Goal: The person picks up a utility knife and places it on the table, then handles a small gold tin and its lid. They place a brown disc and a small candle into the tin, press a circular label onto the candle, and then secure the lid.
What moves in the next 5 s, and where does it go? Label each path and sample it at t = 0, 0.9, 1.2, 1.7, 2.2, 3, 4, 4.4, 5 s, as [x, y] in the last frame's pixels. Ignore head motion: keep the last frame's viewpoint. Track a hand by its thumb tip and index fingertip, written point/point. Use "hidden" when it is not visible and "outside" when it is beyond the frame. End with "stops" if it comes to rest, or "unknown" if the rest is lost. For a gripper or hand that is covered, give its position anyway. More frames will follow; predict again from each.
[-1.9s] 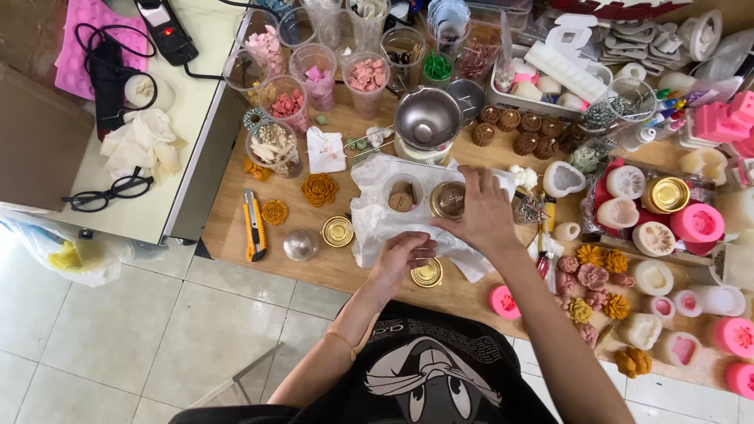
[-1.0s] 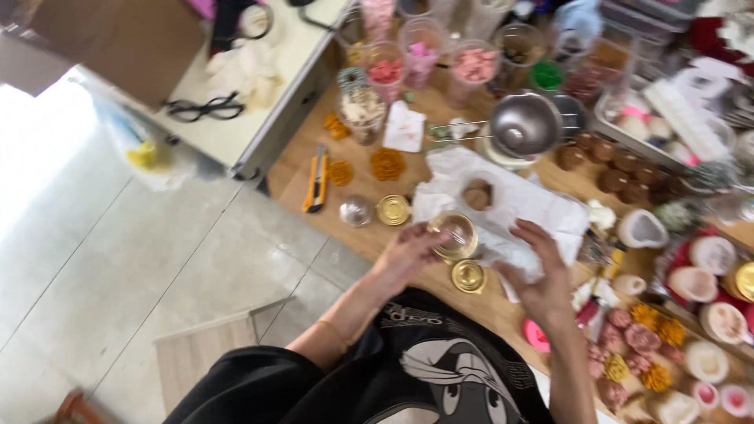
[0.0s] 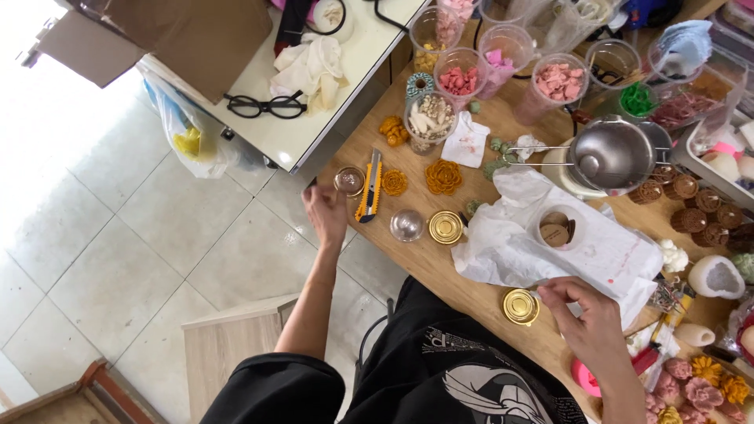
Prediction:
yellow utility knife: [370, 187] [445, 202] [487, 216] [566, 233] [556, 247] [551, 249] [621, 202] [627, 194] [627, 194]
left hand: [346, 188]/[331, 190] [452, 243]/[427, 232] [497, 267]/[467, 254] [562, 291]/[538, 246] [563, 257]/[573, 240] [550, 244]/[562, 233] [452, 219]/[449, 222] [470, 240]/[471, 242] [467, 259]/[468, 257]
right hand: [543, 292]/[543, 291] [468, 210]/[445, 225] [487, 218]/[474, 234] [572, 241]/[549, 226] [555, 271]/[553, 237] [565, 269]/[548, 243] [629, 214]/[640, 209] [664, 236]/[668, 246] [506, 315]/[511, 309]

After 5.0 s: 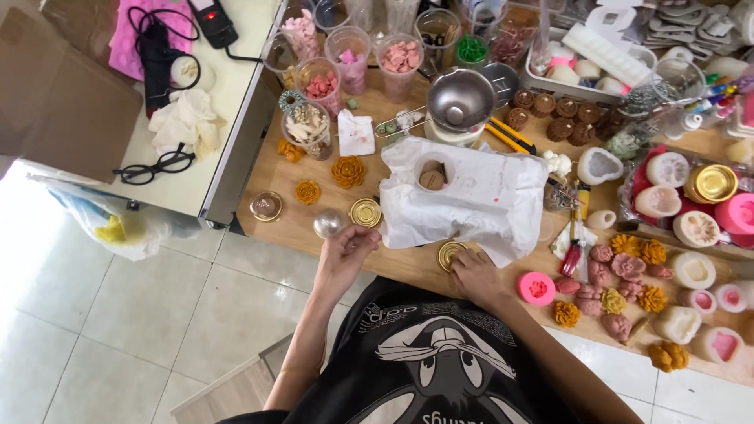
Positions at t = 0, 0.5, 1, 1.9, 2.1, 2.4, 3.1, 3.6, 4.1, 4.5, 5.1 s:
round gold tin base: [452, 254] [485, 176] [472, 177] stops
small brown candle: [516, 118] [516, 118] [516, 118] [516, 118] [524, 108] [489, 153] [477, 174] stops
round brown paper label: hidden hidden hidden hidden hidden hidden hidden [439, 171] [509, 198] [505, 190] [498, 183]
left hand: [375, 237]/[378, 236] [417, 226]/[415, 227] [421, 226]/[420, 225] [411, 187]/[410, 184] [412, 189]/[410, 187] [418, 190]/[415, 189] [430, 190]/[422, 177] [445, 162]/[440, 156] [470, 171]/[469, 161] [466, 175]/[468, 168] [469, 173]/[472, 168]
right hand: [452, 274]/[455, 267] [483, 198]/[482, 194] [509, 174]/[511, 169] [498, 117]/[536, 104] [521, 104]/[553, 100] [492, 167]/[524, 127] [496, 205]/[505, 190] [484, 196]/[486, 181] [521, 202]/[510, 207] [518, 190]/[509, 197] [511, 179]/[505, 191]

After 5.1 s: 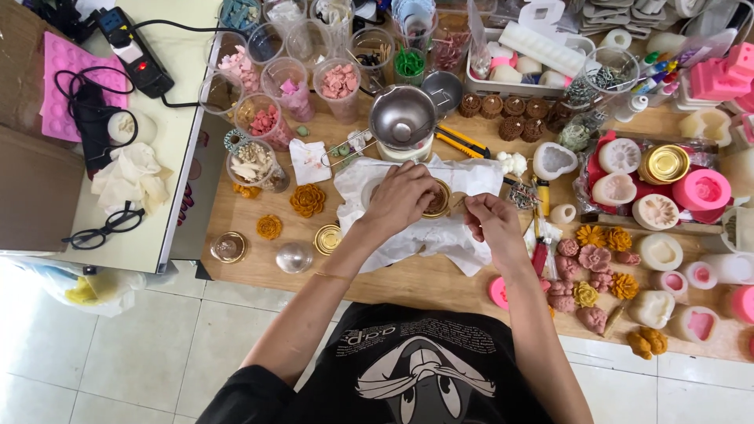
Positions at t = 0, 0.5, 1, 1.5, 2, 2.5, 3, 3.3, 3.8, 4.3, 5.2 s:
round brown paper label: [458, 204] [459, 207] [459, 207] [437, 196] [438, 192] [436, 188] [436, 189] [436, 188] [438, 190] [438, 191] [438, 184]
left hand: [428, 198]/[431, 193] [427, 200]/[435, 190] [422, 195]/[432, 188] [426, 191]/[437, 170] [424, 189]/[437, 175] [426, 186]/[436, 174] [429, 198]/[431, 179] [435, 198]/[437, 176] [427, 197]/[428, 181] [424, 198]/[434, 173] [431, 183]/[430, 172]
right hand: [470, 199]/[467, 211] [472, 203]/[466, 213] [470, 203]/[466, 214] [445, 192]/[441, 199] [446, 187]/[447, 184] [444, 182]/[448, 179] [446, 185]/[446, 189] [447, 184]/[446, 185] [446, 183]/[448, 183] [445, 185]/[448, 185] [433, 198]/[438, 199]

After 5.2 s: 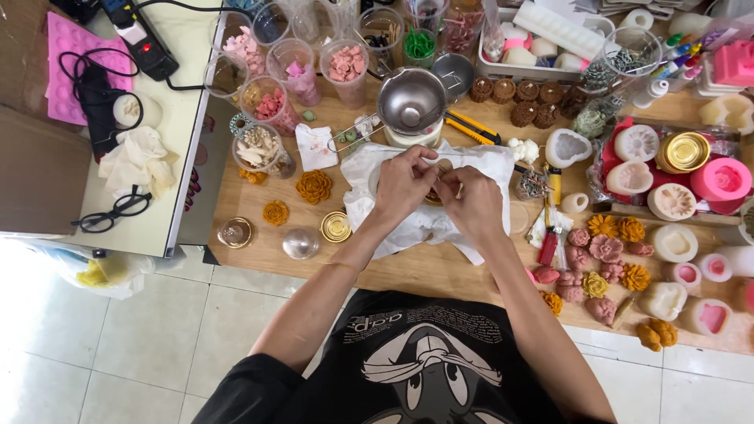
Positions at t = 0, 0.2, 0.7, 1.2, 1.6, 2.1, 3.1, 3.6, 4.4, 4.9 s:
left hand: [435, 168]/[434, 157] [433, 169]/[438, 150] [418, 181]/[428, 176] [428, 193]/[426, 184] [430, 186]/[433, 175] [429, 184]/[435, 173] [433, 182]/[436, 178] [428, 195]/[428, 159] [422, 180]/[448, 154] [433, 182]/[442, 166]
right hand: [438, 184]/[443, 185] [442, 182]/[445, 180] [443, 180]/[447, 179] [449, 177]/[452, 176] [448, 182]/[452, 179] [446, 180]/[445, 175] [448, 184]/[445, 178] [467, 188]/[460, 176] [465, 188]/[456, 168] [460, 186]/[453, 170]

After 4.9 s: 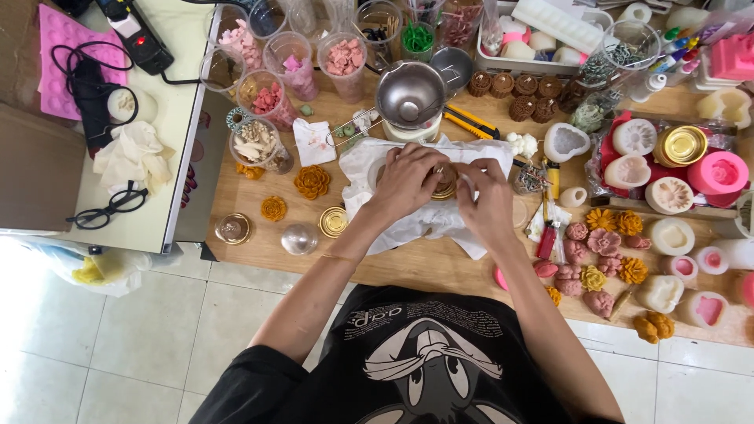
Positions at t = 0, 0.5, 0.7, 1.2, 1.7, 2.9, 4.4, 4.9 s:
stack of clear plastic domes: [299, 238] [299, 238] [299, 238] [299, 238] [299, 238] [299, 242] [333, 254] [326, 250]
left hand: [435, 178]/[444, 162] [441, 183]/[441, 161] [438, 179]/[439, 158] [403, 203]/[392, 171] [449, 203]/[433, 159] [318, 244]/[287, 230] [349, 254]/[345, 231] [346, 254]/[334, 224]
right hand: [462, 183]/[455, 167] [452, 186]/[458, 167] [474, 184]/[476, 166] [533, 217]/[538, 195] [497, 215]/[503, 198] [437, 226]/[439, 220] [365, 248]/[365, 260] [367, 244]/[363, 253]

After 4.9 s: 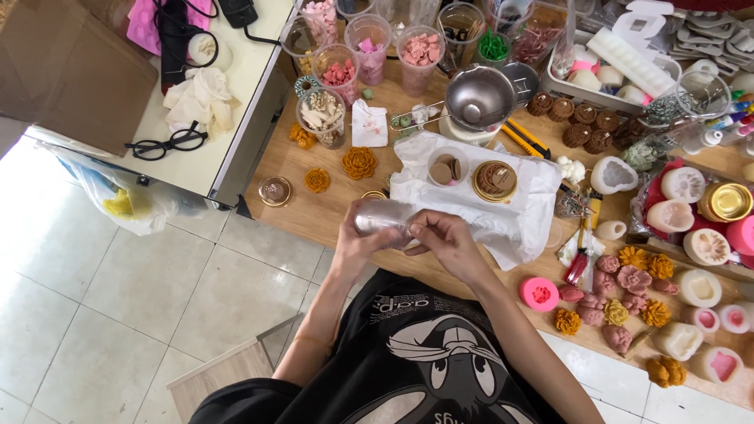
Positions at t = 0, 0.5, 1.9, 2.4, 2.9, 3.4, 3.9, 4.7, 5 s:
stack of clear plastic domes: [379, 220] [385, 219] [324, 216] [325, 208] stops
clear plastic dome lid: hidden hidden [427, 223] [451, 218] [499, 204] [528, 193] [508, 180] [490, 183] [488, 188]
left hand: [392, 230]/[381, 201] [408, 233]/[364, 192] [340, 223]/[308, 192] [408, 221]/[409, 201] [470, 192]/[473, 183] [427, 195]/[428, 180] [385, 186]/[375, 193] [393, 207]/[397, 198] [457, 236]/[456, 224]
right hand: [414, 225]/[407, 233] [413, 226]/[408, 234] [454, 218]/[447, 231] [485, 200]/[473, 217] [487, 225]/[519, 178] [526, 211]/[527, 178] [497, 197]/[527, 155] [480, 206]/[505, 164] [475, 212]/[511, 163]

